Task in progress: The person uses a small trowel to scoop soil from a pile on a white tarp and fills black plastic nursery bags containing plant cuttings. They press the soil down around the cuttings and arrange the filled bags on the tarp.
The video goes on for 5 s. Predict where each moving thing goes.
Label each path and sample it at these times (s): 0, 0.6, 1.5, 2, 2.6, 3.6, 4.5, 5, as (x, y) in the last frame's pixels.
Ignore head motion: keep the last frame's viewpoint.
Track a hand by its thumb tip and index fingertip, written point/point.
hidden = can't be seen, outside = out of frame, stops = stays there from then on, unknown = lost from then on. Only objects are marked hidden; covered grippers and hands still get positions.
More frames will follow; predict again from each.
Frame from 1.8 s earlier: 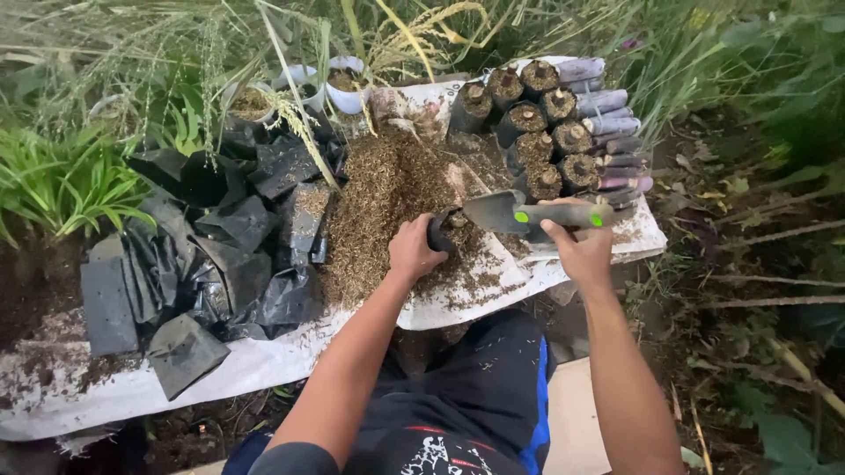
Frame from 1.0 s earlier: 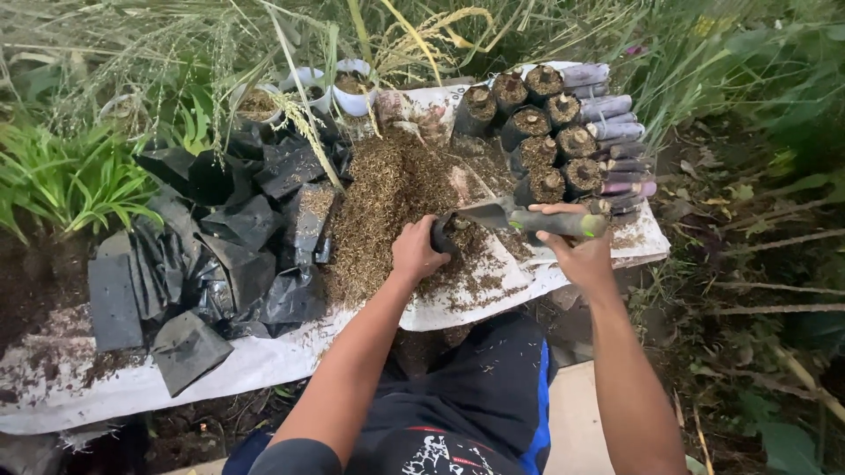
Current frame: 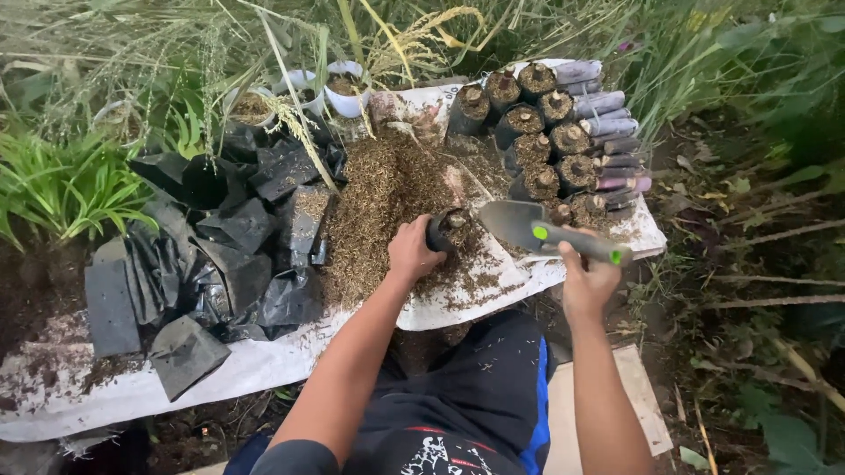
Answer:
gray hand trowel with green dots: (541, 232) (504, 270) (480, 238) (462, 248) (552, 240) (512, 210) (515, 197) (503, 208)
black nursery bag with soil and cutting: (448, 231) (436, 202) (415, 174) (410, 179) (438, 203) (447, 224) (450, 230) (448, 232)
left hand: (445, 256)/(429, 219) (445, 225)/(417, 201) (432, 201)/(401, 178) (426, 204)/(393, 179) (439, 229)/(419, 202) (446, 243)/(431, 220) (453, 249)/(438, 221) (452, 249)/(435, 219)
right hand: (559, 243)/(571, 234) (524, 285)/(535, 284) (494, 253)/(506, 248) (480, 264)/(482, 266) (586, 250)/(592, 259) (524, 206)/(536, 206) (525, 187)/(545, 188) (512, 203)/(526, 202)

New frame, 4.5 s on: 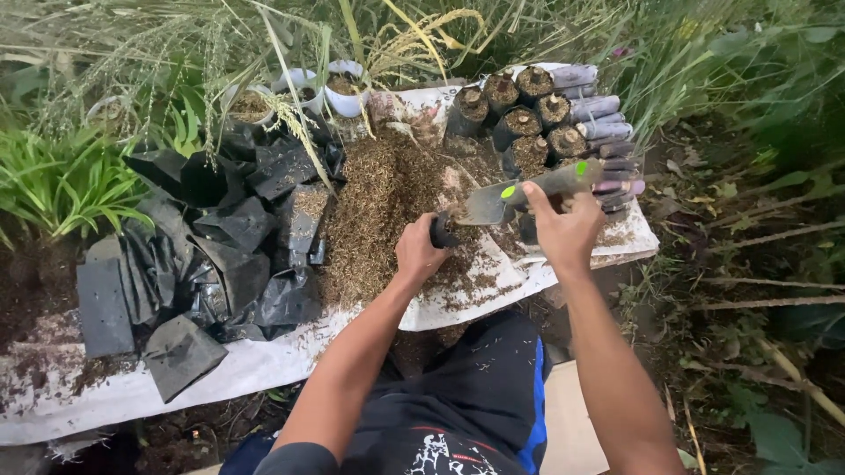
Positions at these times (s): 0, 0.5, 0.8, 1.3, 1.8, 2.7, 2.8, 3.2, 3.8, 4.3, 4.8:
gray hand trowel with green dots: (515, 197) (503, 207) (511, 201) (526, 205) (511, 215) (515, 209) (514, 209) (509, 212) (499, 214) (517, 211) (523, 220)
right hand: (525, 187)/(545, 188) (512, 202)/(526, 201) (512, 195)/(532, 194) (537, 214)/(546, 194) (527, 233)/(524, 212) (520, 214)/(534, 205) (519, 215)/(533, 206) (515, 218)/(527, 209) (503, 224)/(515, 213) (525, 215)/(541, 209) (534, 220)/(547, 216)

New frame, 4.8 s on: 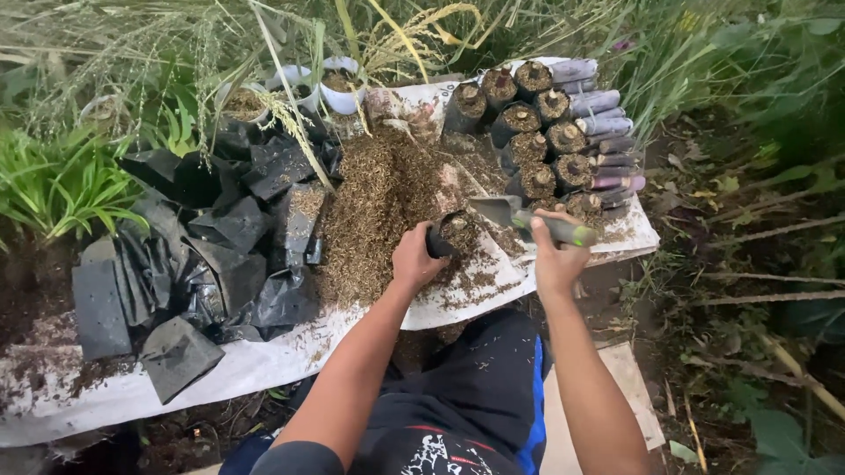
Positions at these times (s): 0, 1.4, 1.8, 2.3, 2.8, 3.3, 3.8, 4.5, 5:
gray hand trowel with green dots: (523, 220) (555, 190) (548, 202) (525, 217) (501, 219) (554, 220) (531, 211) (517, 193) (513, 182)
right hand: (533, 220)/(546, 216) (495, 223)/(511, 212) (486, 231)/(509, 216) (471, 239)/(485, 232) (452, 239)/(464, 238) (487, 238)/(501, 231) (479, 231)/(493, 223) (476, 219)/(484, 213) (475, 213)/(481, 205)

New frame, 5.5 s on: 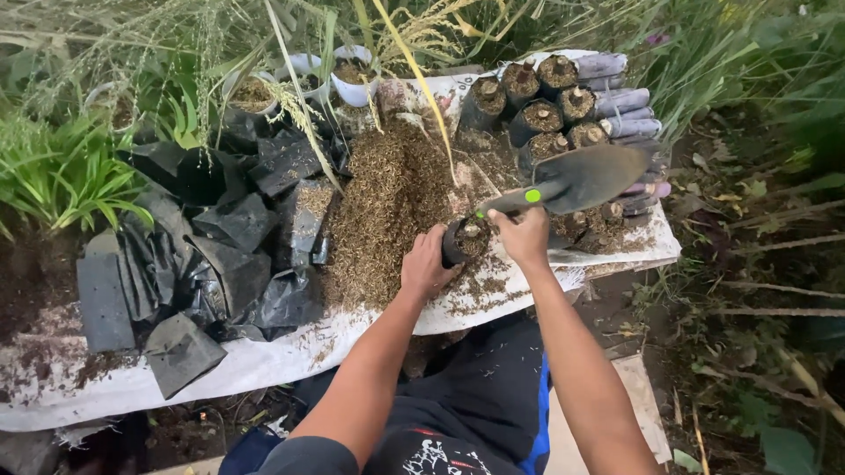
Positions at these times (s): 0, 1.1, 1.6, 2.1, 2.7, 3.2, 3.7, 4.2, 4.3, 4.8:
gray hand trowel with green dots: (552, 190) (527, 192) (522, 223) (516, 234) (546, 231) (535, 206) (529, 198) (469, 240) stops
black nursery bag with soil and cutting: (463, 241) (462, 242) (459, 242) (461, 240) (465, 239) (463, 242) (458, 238) (433, 238) (433, 233) (469, 222)
left hand: (458, 270)/(444, 231) (456, 272)/(443, 234) (456, 271)/(444, 230) (459, 270)/(444, 229) (458, 271)/(444, 231) (453, 271)/(443, 232) (458, 265)/(437, 226) (448, 258)/(415, 228) (447, 254)/(414, 224) (461, 247)/(441, 204)
right hand: (487, 215)/(502, 199) (480, 217)/(488, 213) (467, 240)/(486, 236) (459, 249)/(479, 228) (486, 248)/(500, 239) (488, 225)/(497, 216) (500, 250)/(514, 239) (470, 286)/(487, 275) (462, 281)/(484, 272) (442, 235)/(483, 206)

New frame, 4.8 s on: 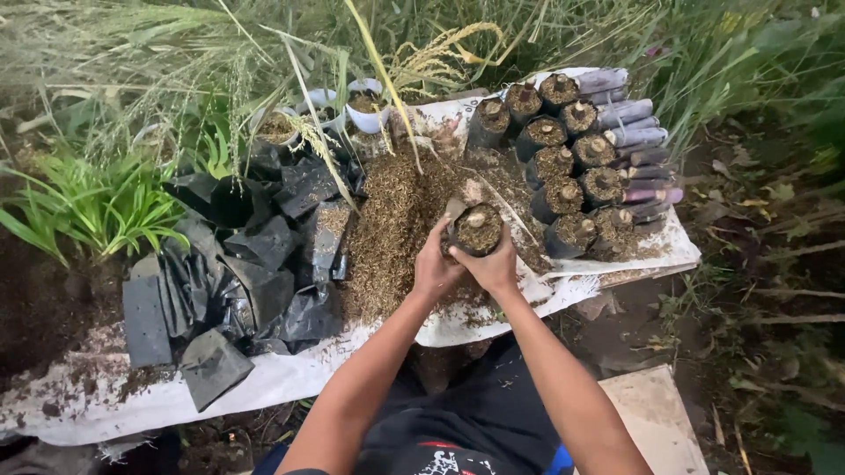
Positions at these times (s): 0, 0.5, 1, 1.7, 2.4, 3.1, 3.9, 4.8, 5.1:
gray hand trowel with green dots: (491, 274) (491, 274) (491, 274) (491, 274) (491, 274) (491, 274) (467, 185) (478, 231) (488, 204)
black nursery bag with soil and cutting: (475, 232) (502, 185) (500, 160) stops
left hand: (470, 258)/(449, 218) (467, 299)/(455, 254) (466, 297)/(455, 251) (467, 299)/(457, 252) (465, 297)/(457, 250) (465, 301)/(457, 252) (457, 301)/(448, 254) stops
right hand: (452, 247)/(491, 219) (476, 191)/(527, 189) (476, 163)/(519, 163) (482, 167)/(521, 163) (482, 166)/(521, 165) (485, 202)/(507, 190) (471, 206)/(473, 190) (489, 257)/(483, 235) (491, 224)/(494, 208)

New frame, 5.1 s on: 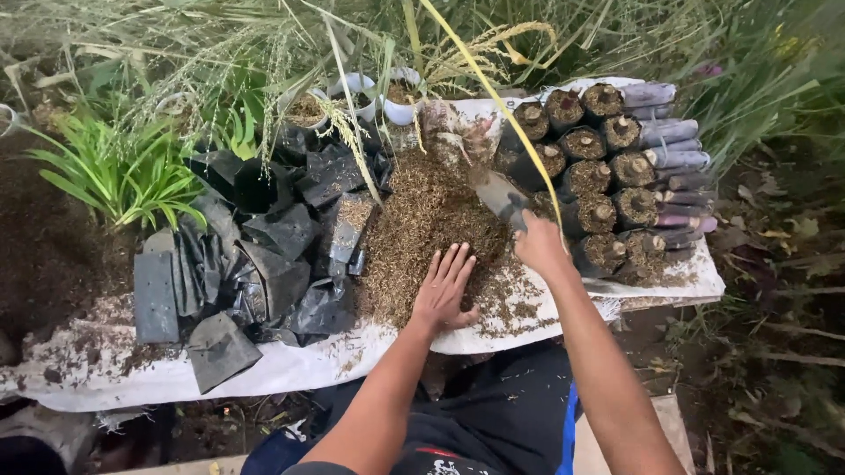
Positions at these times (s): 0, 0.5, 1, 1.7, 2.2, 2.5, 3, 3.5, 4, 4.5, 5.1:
gray hand trowel with green dots: (516, 214) (524, 237) (506, 210) (491, 202) (499, 237) (483, 188) (485, 221) (511, 226) (525, 251) (537, 267) (485, 259)
right hand: (518, 235)/(522, 218) (520, 266)/(528, 249) (503, 232)/(512, 221) (487, 230)/(498, 222) (502, 269)/(511, 260) (478, 226)/(495, 202) (488, 252)/(501, 227) (505, 255)/(518, 242) (510, 285)/(523, 272) (529, 295)/(525, 285) (482, 281)/(490, 268)

